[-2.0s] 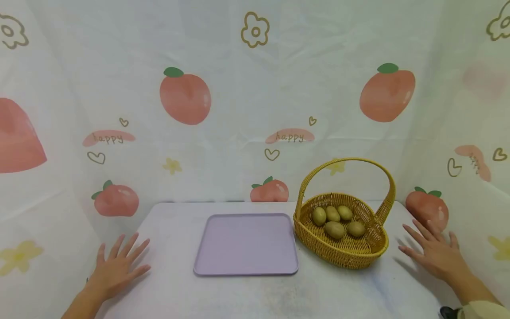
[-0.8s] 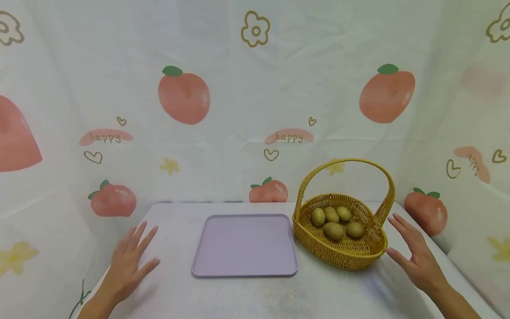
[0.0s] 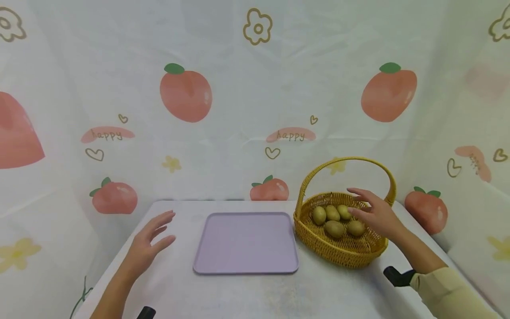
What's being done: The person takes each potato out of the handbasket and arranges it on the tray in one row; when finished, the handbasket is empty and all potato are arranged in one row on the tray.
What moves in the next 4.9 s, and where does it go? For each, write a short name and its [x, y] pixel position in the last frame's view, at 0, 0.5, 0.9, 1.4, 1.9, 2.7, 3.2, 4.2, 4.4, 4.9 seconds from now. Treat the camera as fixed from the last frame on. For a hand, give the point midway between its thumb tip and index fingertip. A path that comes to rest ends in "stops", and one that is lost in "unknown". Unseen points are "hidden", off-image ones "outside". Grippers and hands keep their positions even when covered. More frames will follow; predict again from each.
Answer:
round brownish potato: [335, 229] [335, 229] [335, 229] [333, 229] [329, 224] [309, 224] [268, 225] [210, 248] [207, 248] [203, 250]
left hand: [170, 226] [187, 230] [193, 242] [195, 252] [196, 255] stops
right hand: [347, 200] [328, 217] [327, 232] [327, 233] [323, 227] [305, 226] [262, 226] [204, 248] [201, 249] [213, 250]

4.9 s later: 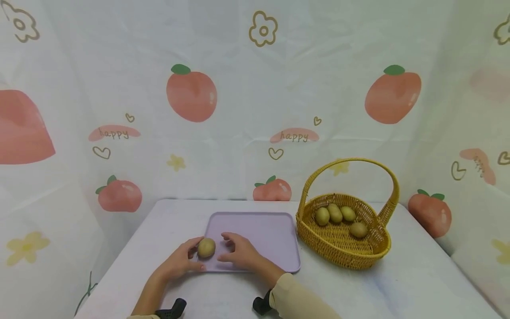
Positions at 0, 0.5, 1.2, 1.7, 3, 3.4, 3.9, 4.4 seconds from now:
elongated yellow potato: [335, 214] [335, 214] [335, 214] [335, 214] [329, 213] [329, 214] [327, 205] [312, 211]
right hand: [216, 249] [237, 249] [298, 224] [321, 206] [323, 219] [327, 216] [324, 202] [309, 210]

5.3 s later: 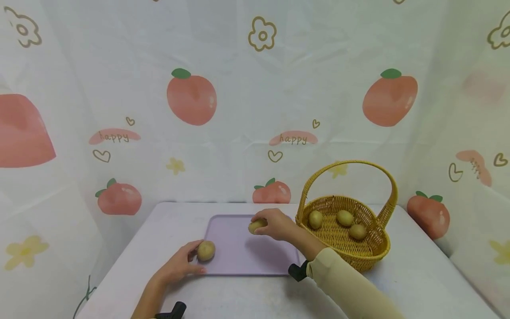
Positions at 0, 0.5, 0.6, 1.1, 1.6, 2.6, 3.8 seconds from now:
elongated yellow potato: [257, 227] [236, 233] [232, 235] [224, 243] [223, 248] stops
right hand: [251, 229] [230, 236] [227, 237] [218, 245] [216, 250] [219, 253] [267, 232]

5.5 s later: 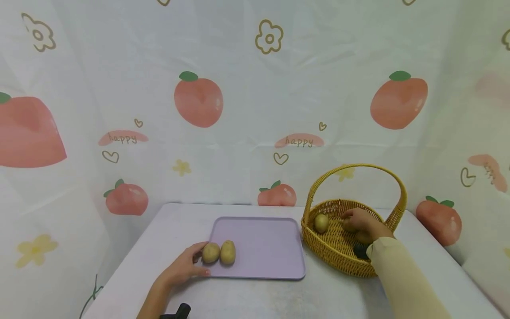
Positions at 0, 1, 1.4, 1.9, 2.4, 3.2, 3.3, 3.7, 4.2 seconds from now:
oval yellow potato: [349, 223] [339, 215] [323, 221] [290, 231] [263, 246] [243, 253] stops
right hand: [343, 225] [331, 217] [315, 223] [282, 233] [255, 248] [234, 255] [236, 254] [253, 244] [285, 229]

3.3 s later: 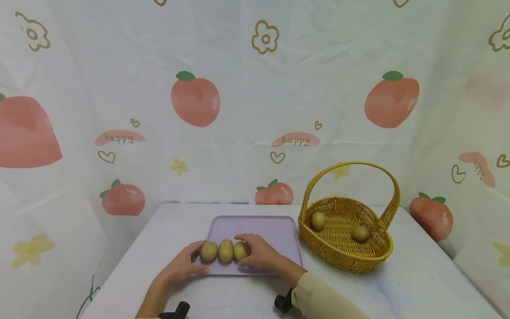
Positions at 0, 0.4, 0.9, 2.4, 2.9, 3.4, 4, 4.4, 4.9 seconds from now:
oval yellow potato: [318, 221] [318, 221] [318, 221] [317, 221] [318, 222] [319, 223] [321, 214] [319, 217] [300, 228]
right hand: [234, 253] [251, 242] [282, 226] [314, 220] [316, 225] [317, 228] [316, 218] [314, 219] [293, 230]

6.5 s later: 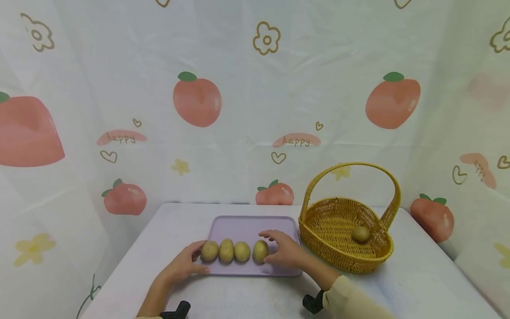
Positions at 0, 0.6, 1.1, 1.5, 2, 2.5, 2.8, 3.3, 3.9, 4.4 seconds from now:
right hand: [260, 249] [265, 254] [256, 256] [252, 254] [256, 251] [284, 233] [306, 222] [332, 213] [346, 224] [348, 236]

